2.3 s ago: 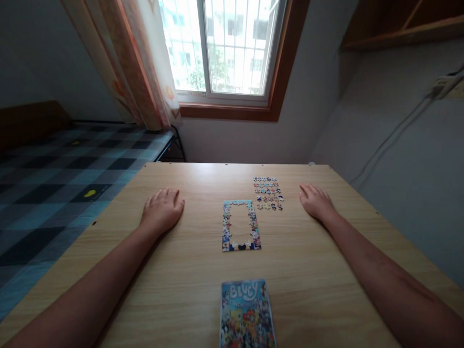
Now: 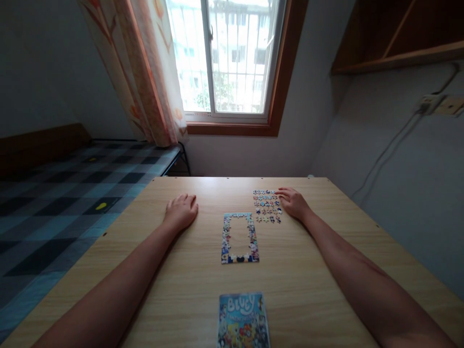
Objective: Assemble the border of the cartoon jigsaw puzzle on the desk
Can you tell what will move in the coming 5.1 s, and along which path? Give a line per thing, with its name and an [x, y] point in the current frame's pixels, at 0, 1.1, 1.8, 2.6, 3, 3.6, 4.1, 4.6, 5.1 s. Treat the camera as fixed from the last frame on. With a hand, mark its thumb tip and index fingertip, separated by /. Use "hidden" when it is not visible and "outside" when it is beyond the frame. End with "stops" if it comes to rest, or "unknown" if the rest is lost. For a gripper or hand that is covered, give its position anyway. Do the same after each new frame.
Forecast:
right hand: [280, 197]/[274, 195] [271, 190]/[269, 190] [269, 197]/[268, 195] [271, 198]/[266, 195] [270, 197]/[266, 193] [271, 196]/[267, 193] [272, 193]/[268, 192] [271, 198]/[267, 195] [270, 199]/[267, 196]

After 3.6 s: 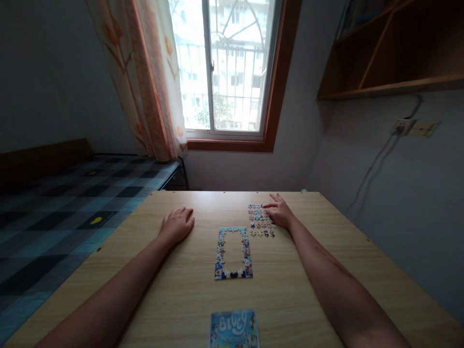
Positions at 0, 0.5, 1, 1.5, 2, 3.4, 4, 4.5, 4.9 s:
small blue jigsaw piece: [264, 211] [264, 211] [264, 211] [264, 211] [264, 212] [274, 195] [238, 220] [226, 227] [235, 228]
left hand: [192, 217]/[191, 211] [193, 217]/[192, 211] [193, 217]/[192, 211] [193, 217]/[192, 211] [193, 218]/[192, 211] [193, 217]/[192, 211] [205, 215]/[207, 211] [225, 231]/[226, 222] [221, 227]/[221, 219]
right hand: [267, 210]/[263, 207] [267, 208]/[264, 206] [267, 212]/[263, 209] [265, 213]/[263, 210] [266, 214]/[262, 210] [273, 194]/[273, 194] [237, 217]/[238, 213] [227, 223]/[229, 218] [236, 222]/[239, 219]

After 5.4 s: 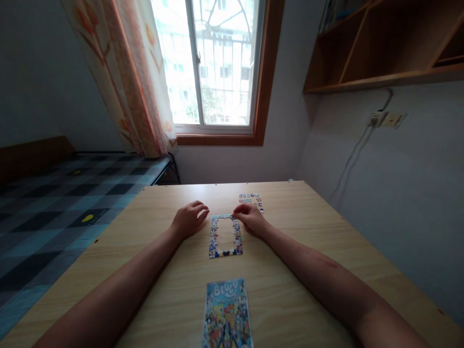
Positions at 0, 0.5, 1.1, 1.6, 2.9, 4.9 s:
left hand: [208, 211]/[208, 212] [205, 210]/[203, 215] [232, 213]/[234, 212] [233, 217]/[235, 213] [228, 220]/[229, 221] [157, 205]/[144, 206]
right hand: [232, 216]/[235, 213] [233, 214]/[237, 213] [234, 212]/[237, 212] [236, 211]/[238, 210] [236, 219]/[234, 222] [304, 200]/[312, 197]

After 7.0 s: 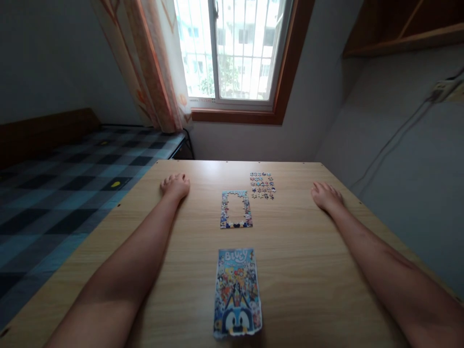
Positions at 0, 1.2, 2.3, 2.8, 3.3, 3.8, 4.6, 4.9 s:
left hand: [187, 179]/[183, 176] [185, 179]/[181, 176] [186, 179]/[181, 175] [187, 172]/[185, 175] [179, 171]/[184, 175] [179, 179]/[181, 175] stops
right hand: [313, 188]/[315, 183] [295, 181]/[297, 174] [275, 170]/[271, 166] [282, 173]/[278, 170] [279, 175]/[279, 175] [282, 171]/[276, 172] [260, 175]/[257, 173] [260, 177]/[257, 174]

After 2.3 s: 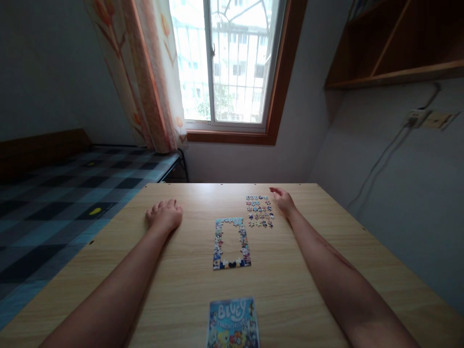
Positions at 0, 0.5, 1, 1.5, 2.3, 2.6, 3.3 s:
small multicolored jigsaw piece: [256, 198] [256, 198] [256, 198] [256, 198] [256, 198] [256, 198] [254, 189]
left hand: [179, 204]/[174, 199] [181, 196]/[179, 199] [171, 197]/[177, 200] [171, 205]/[174, 200] stops
right hand: [274, 192]/[269, 188] [282, 196]/[278, 193] [279, 198]/[278, 198] [282, 195]/[276, 195] [259, 198]/[256, 195] [258, 200]/[255, 197] [254, 191]/[257, 189]

